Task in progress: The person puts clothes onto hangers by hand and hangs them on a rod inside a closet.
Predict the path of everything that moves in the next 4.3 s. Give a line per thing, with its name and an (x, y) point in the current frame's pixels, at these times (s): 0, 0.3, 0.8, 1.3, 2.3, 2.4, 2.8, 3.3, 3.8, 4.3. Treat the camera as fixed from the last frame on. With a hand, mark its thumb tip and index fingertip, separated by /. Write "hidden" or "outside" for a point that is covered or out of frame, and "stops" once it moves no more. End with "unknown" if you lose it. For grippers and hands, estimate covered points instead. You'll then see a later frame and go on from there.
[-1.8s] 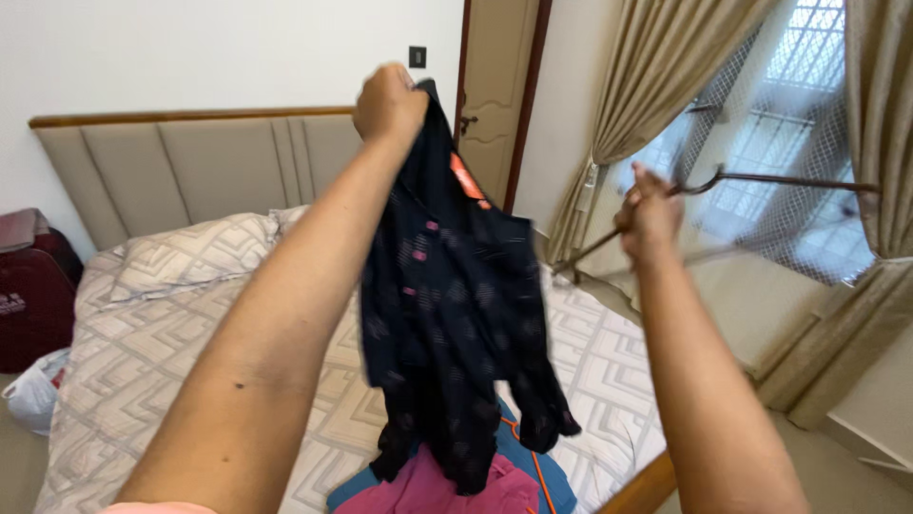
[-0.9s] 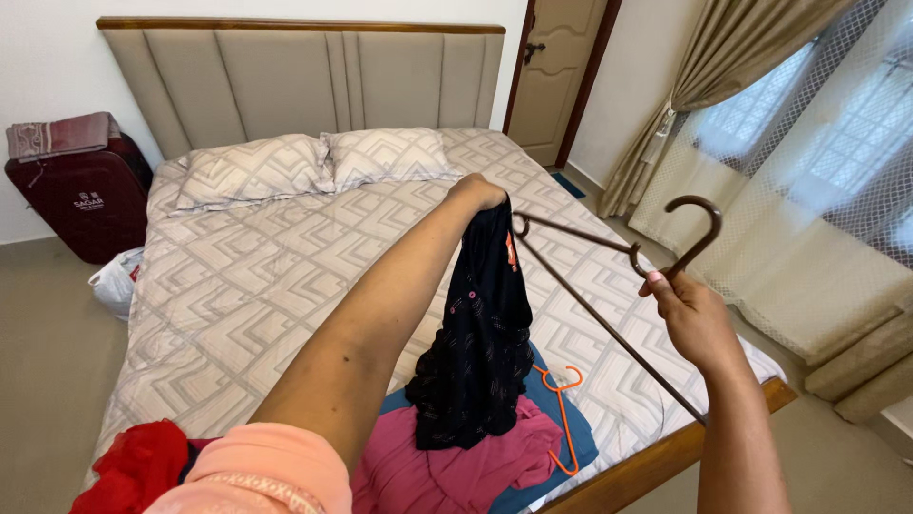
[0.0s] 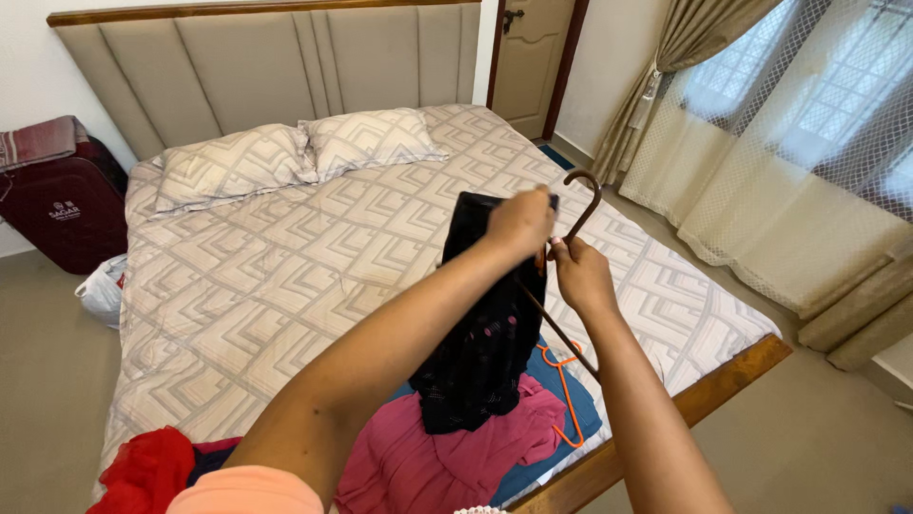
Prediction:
black patterned top with pink buttons: (482, 328) (494, 314) (461, 305) (462, 307) (487, 297) (489, 287) (422, 246) (383, 239) (409, 277) (420, 299)
brown hanger: (549, 271) (566, 265) (546, 244) (514, 245) (505, 199) (513, 160) outside (559, 53) (456, 154) (466, 180)
left hand: (552, 211)/(546, 206) (566, 218)/(541, 199) (537, 201)/(499, 201) (495, 211)/(465, 211) (473, 139)/(466, 149) (466, 124)/(452, 139) outside outside/(414, 6) (354, 93)/(337, 92) (360, 120)/(351, 141)
right hand: (557, 241)/(557, 254) (569, 232)/(561, 249) (589, 313)/(574, 304) (579, 303)/(577, 305) (583, 200)/(598, 210) (602, 150)/(624, 156) (698, 38)/(769, 45) (449, 176)/(438, 165) (563, 223)/(548, 228) (513, 147)/(519, 164)

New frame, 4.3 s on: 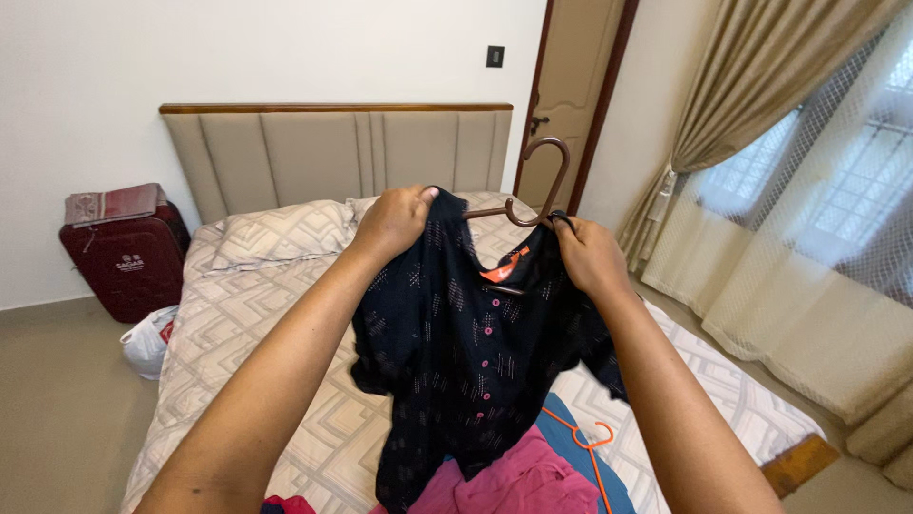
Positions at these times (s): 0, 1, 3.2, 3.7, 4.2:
black patterned top with pink buttons: (471, 343) (505, 170) (402, 249) outside hidden
brown hanger: (516, 243) outside outside hidden hidden
left hand: (436, 191)/(424, 207) outside outside unknown
right hand: (557, 217)/(560, 232) outside outside outside unknown

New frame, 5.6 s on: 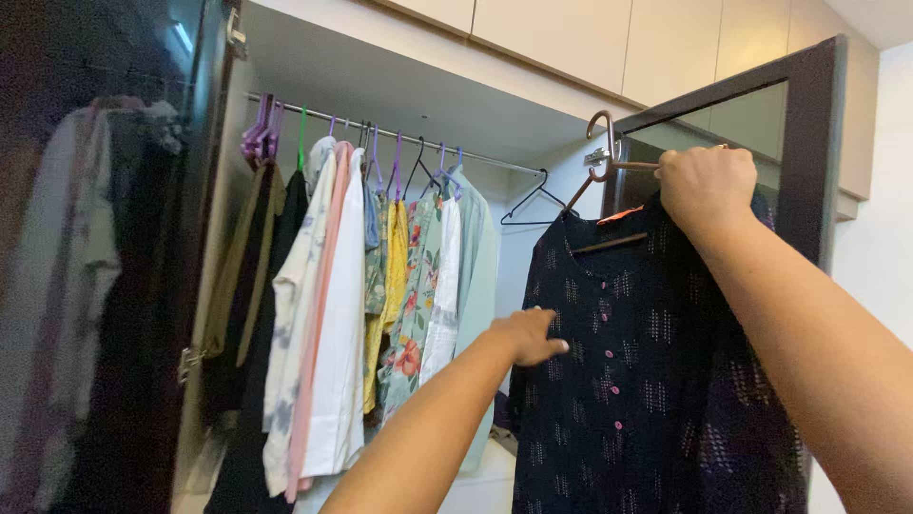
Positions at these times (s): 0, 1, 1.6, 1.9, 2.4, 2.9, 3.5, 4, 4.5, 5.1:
black patterned top with pink buttons: (642, 371) (523, 281) (505, 269) (500, 279) (488, 304) (473, 323) (513, 369) (470, 417) (475, 366) (485, 380)
brown hanger: (606, 193) (499, 178) (478, 176) (472, 183) (467, 197) hidden hidden hidden hidden hidden
left hand: (569, 349)/(551, 312) (530, 319)/(516, 293) (497, 273)/(480, 260) (490, 267)/(474, 259) (479, 261)/(466, 258) (478, 353)/(461, 347) (486, 448)/(488, 436) (478, 408)/(478, 405) (448, 389)/(446, 377) (474, 458)/(475, 452)
right hand: (660, 175)/(676, 178) (527, 171)/(535, 177) (502, 177)/(503, 178) (490, 188)/(491, 188) (472, 211)/(484, 200) (472, 396)/(488, 374) (478, 465)/(501, 451) (475, 439)/(485, 443) (495, 385)/(503, 370) (470, 450)/(481, 442)

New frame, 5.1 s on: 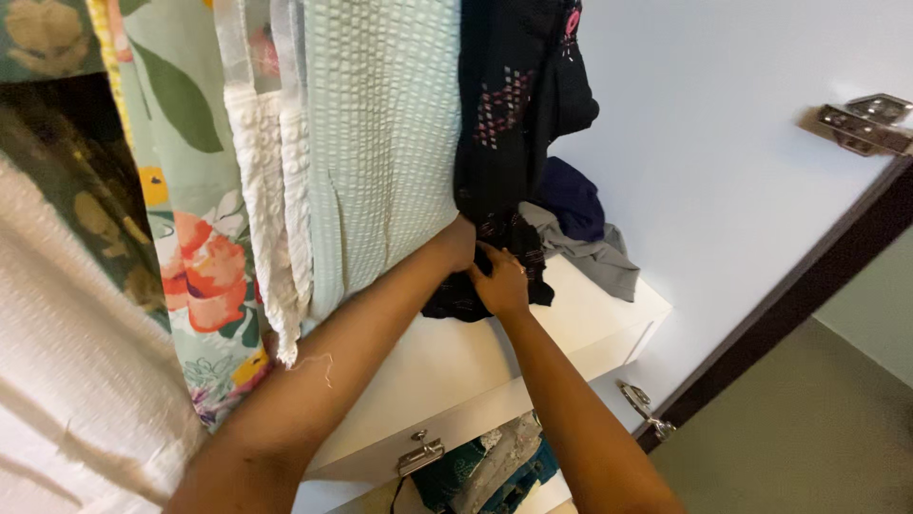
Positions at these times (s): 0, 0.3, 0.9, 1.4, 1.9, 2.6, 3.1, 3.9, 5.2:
black patterned top with pink buttons: (511, 136) (548, 137) hidden hidden hidden hidden hidden hidden hidden
left hand: (466, 259)/(465, 240) (493, 295)/(490, 258) outside/(672, 475) outside outside unknown
right hand: (464, 262)/(482, 239) (483, 310)/(496, 277) outside/(664, 505) outside unknown

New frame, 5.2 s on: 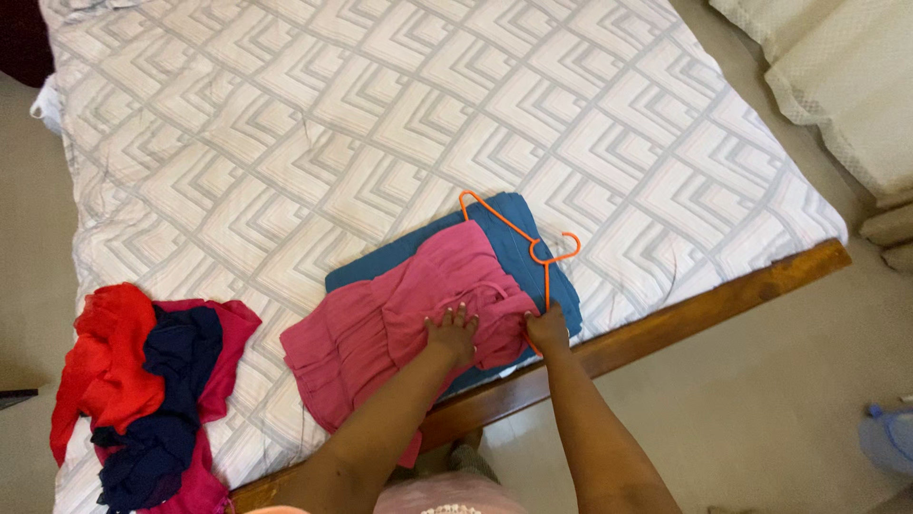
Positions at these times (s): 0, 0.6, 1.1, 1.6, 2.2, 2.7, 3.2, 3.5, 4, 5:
pink dress: (414, 326) (409, 327) (396, 332) (298, 295) (150, 331) (113, 404) outside outside outside hidden
orange hanger: (525, 257) (496, 221) (413, 130) outside outside outside outside hidden hidden hidden
left hand: (473, 351)/(475, 316) (473, 326)/(471, 300) (422, 234)/(419, 205) (217, 128)/(171, 41) outside outside outside outside unknown
right hand: (525, 311)/(554, 300) (516, 263)/(521, 270) (481, 186)/(496, 185) outside outside outside outside outside unknown

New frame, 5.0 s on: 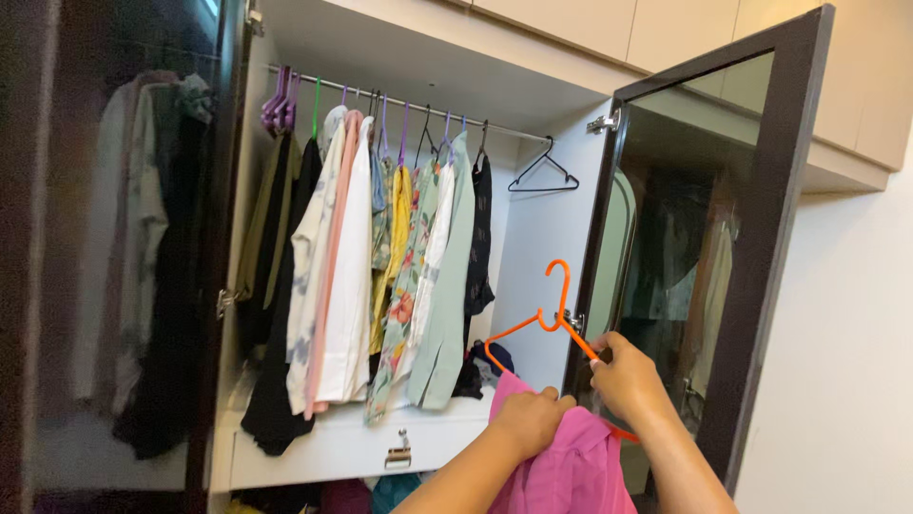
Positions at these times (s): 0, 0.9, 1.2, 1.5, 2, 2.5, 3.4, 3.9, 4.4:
pink dress: (568, 464) (512, 327) (504, 301) (515, 274) (517, 249) (518, 227) (513, 236) stops
orange hanger: (549, 343) (506, 240) (496, 219) (508, 199) (508, 178) (509, 155) (512, 165) (514, 166) hidden
left hand: (552, 421)/(564, 411) (516, 283)/(525, 270) (505, 261)/(508, 254) (502, 239)/(505, 228) (506, 219)/(509, 204) (508, 201)/(509, 182) (500, 218)/(504, 196) (516, 294)/(516, 268) (517, 460)/(527, 429)
right hand: (594, 364)/(596, 348) (551, 248)/(556, 251) (536, 223)/(539, 225) (540, 200)/(544, 202) (536, 175)/(538, 177) (532, 148)/(537, 151) (537, 162)/(540, 163) (516, 261)/(528, 241) (523, 447)/(531, 418)

